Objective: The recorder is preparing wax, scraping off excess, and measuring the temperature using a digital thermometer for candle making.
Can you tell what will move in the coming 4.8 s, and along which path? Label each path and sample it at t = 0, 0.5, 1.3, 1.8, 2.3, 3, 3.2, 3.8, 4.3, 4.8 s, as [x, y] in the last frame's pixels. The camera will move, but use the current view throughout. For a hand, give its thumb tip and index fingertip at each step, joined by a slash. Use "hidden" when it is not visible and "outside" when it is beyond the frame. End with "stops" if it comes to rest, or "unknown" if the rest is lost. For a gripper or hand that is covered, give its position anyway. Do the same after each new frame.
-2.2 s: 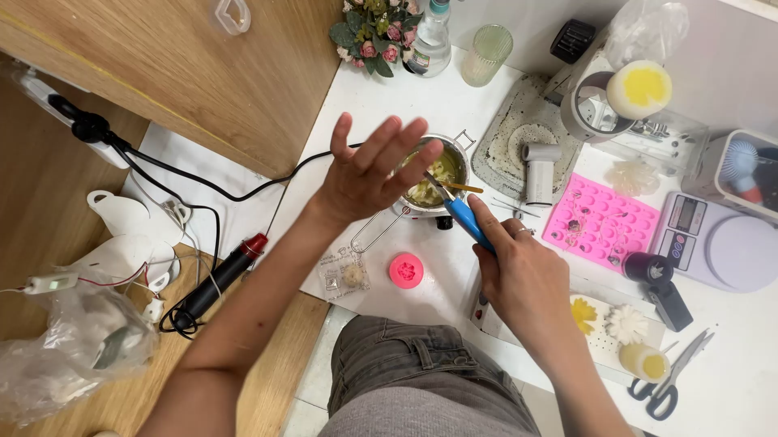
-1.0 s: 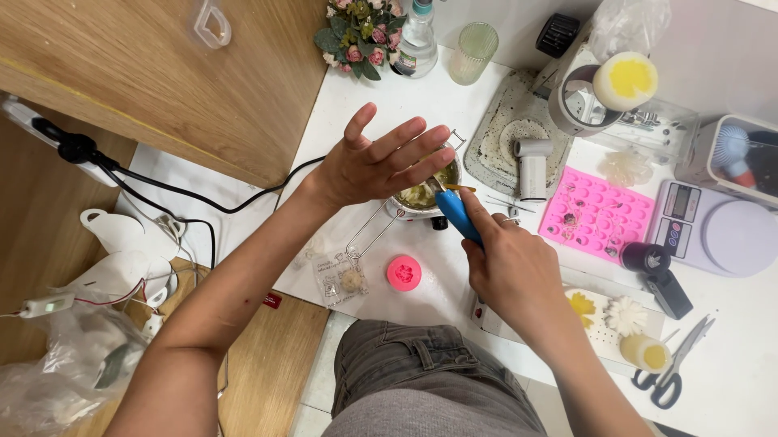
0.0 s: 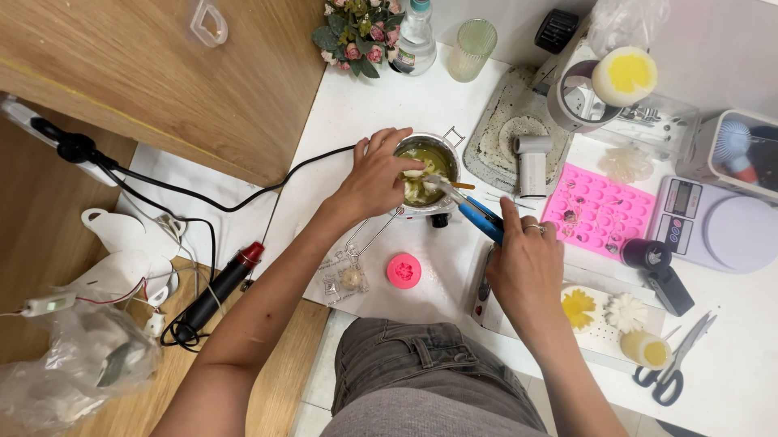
blue utility knife: [475, 215] [468, 245] [476, 256] [470, 259] [468, 259] [440, 251] [445, 253] [454, 265] [525, 284] [465, 253]
left hand: [394, 185]/[423, 171] [398, 188]/[412, 186] [384, 178]/[402, 176] [305, 260]/[291, 241] [294, 246]/[291, 247] [393, 232]/[366, 209] [392, 215]/[400, 240] [392, 213]/[405, 242] [385, 213]/[395, 230] [389, 202]/[402, 218]
right hand: [507, 251]/[510, 196] [470, 254]/[462, 251] [477, 271]/[472, 270] [471, 275]/[465, 268] [470, 278]/[466, 264] [440, 255]/[431, 257] [443, 259]/[436, 261] [452, 271]/[447, 278] [533, 299]/[519, 313] [468, 258]/[459, 264]

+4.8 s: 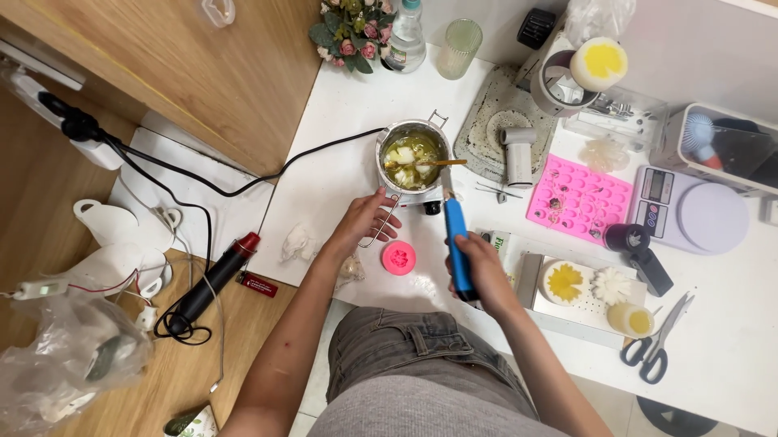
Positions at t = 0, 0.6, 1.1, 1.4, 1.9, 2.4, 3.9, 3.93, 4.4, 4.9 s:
blue utility knife: [457, 233] [436, 235] [453, 251] [513, 248] [505, 254] [409, 229] [443, 262] [441, 259] [427, 233] [419, 247]
crumpled white tissue: [298, 243] [298, 243] [298, 243] [298, 243] [290, 245] [331, 278] [294, 252] [298, 245] [281, 228] [325, 191]
steel melting pot with wire handle: [413, 158] [412, 157] [414, 158] [412, 159] [397, 168] stops
left hand: [382, 188]/[395, 205] [387, 191]/[405, 214] [387, 191]/[406, 212] [377, 192]/[394, 211] [295, 252]/[281, 234] [331, 239]/[334, 248] [327, 208]/[326, 192] [332, 204]/[333, 187] [306, 177]/[357, 148] [373, 184]/[380, 167]
right hand: [460, 237]/[452, 244] [437, 243]/[433, 254] [457, 259]/[453, 269] [523, 261]/[515, 276] [515, 269]/[510, 290] [374, 273]/[391, 242] [472, 290]/[438, 276] [470, 287]/[437, 277] [447, 257]/[431, 265] [421, 271]/[422, 274]

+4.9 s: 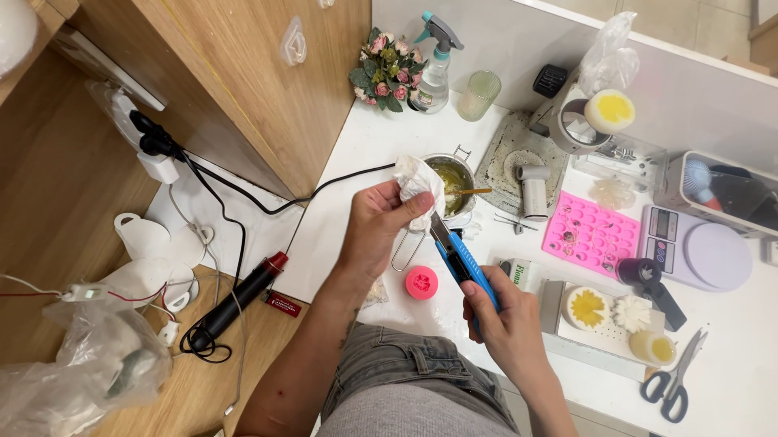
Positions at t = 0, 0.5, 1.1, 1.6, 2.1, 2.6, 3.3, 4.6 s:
blue utility knife: [462, 261] [459, 270] [477, 247] [459, 244] [451, 253] [447, 259] [466, 250] [458, 254]
crumpled white tissue: [419, 186] [406, 175] [385, 190] [410, 211] [409, 202] [396, 203] [410, 213] [412, 209]
left hand: [429, 198]/[433, 185] [412, 183]/[415, 179] [382, 180]/[391, 172] [415, 247]/[425, 195] [418, 208]/[423, 202] [407, 203]/[410, 201] [402, 214]/[411, 215] [405, 235]/[411, 203]
right hand: [465, 282]/[463, 287] [467, 295]/[467, 303] [482, 301]/[493, 252] [479, 290]/[476, 250] [481, 295]/[462, 261] [479, 307]/[466, 277] [499, 301]/[483, 266] [491, 304]/[480, 267]

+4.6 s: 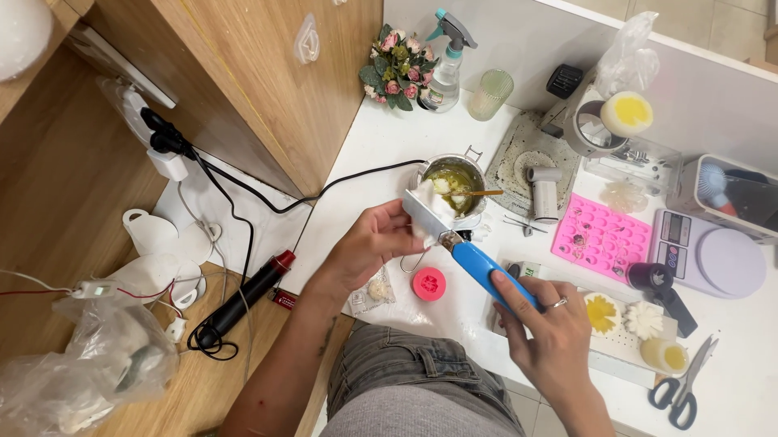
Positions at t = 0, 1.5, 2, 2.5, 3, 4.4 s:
blue utility knife: [473, 257] [499, 264] [506, 261] [508, 272] [508, 269] [353, 247]
crumpled white tissue: [430, 212] [339, 161] [486, 214] [389, 171] [350, 200] hidden
left hand: [419, 237]/[426, 204] [335, 154]/[342, 165] [478, 226]/[487, 223] [379, 159]/[383, 158] [322, 187]/[356, 211] [312, 257]/[298, 231]
right hand: [505, 309]/[496, 273] [508, 320]/[524, 275] [550, 301]/[506, 276] [547, 309]/[509, 287] [532, 270]/[499, 291] [334, 263]/[357, 237]

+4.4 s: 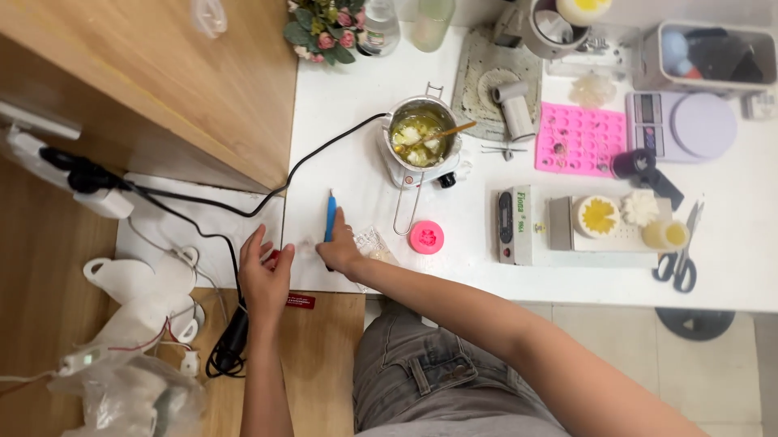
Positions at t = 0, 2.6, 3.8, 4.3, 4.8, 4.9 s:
blue utility knife: [331, 222] [323, 205] stops
steel melting pot with wire handle: [422, 135] [422, 135] [419, 116] [417, 116] [422, 117] [425, 114]
gold stirring spoon: [447, 132] [480, 84] [450, 101] [439, 126] [445, 96] [435, 89]
right hand: [316, 244]/[331, 211] [471, 92]/[468, 91] [495, 141]/[488, 133] [492, 155]/[484, 154] [484, 116]/[479, 116] [472, 110]/[469, 109]

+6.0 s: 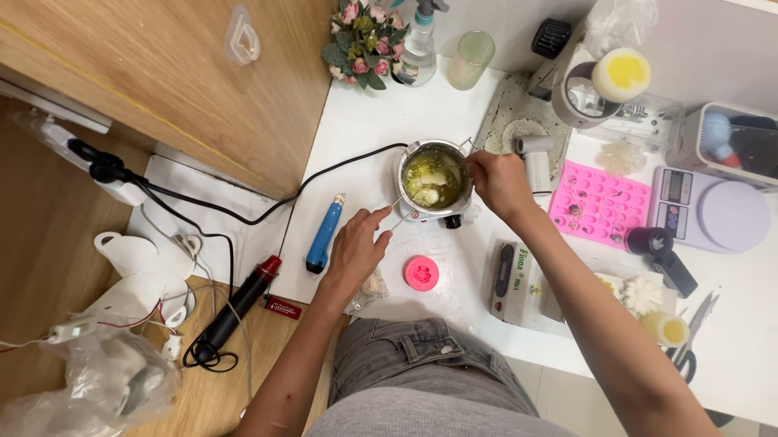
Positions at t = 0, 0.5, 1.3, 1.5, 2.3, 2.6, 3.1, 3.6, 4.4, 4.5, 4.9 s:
gold stirring spoon: [462, 168] [467, 155] [475, 187] [468, 183] [479, 169] [467, 189] [466, 183] [476, 173] [463, 190] [455, 198] [466, 171]
right hand: [472, 164]/[468, 161] [473, 152]/[467, 155] [488, 181]/[503, 198] [478, 180]/[492, 195] [497, 169]/[502, 191] [483, 184]/[486, 199] [485, 181]/[492, 196] [489, 174]/[493, 192] [478, 185]/[485, 197] [471, 191]/[473, 206] [476, 175]/[487, 186]

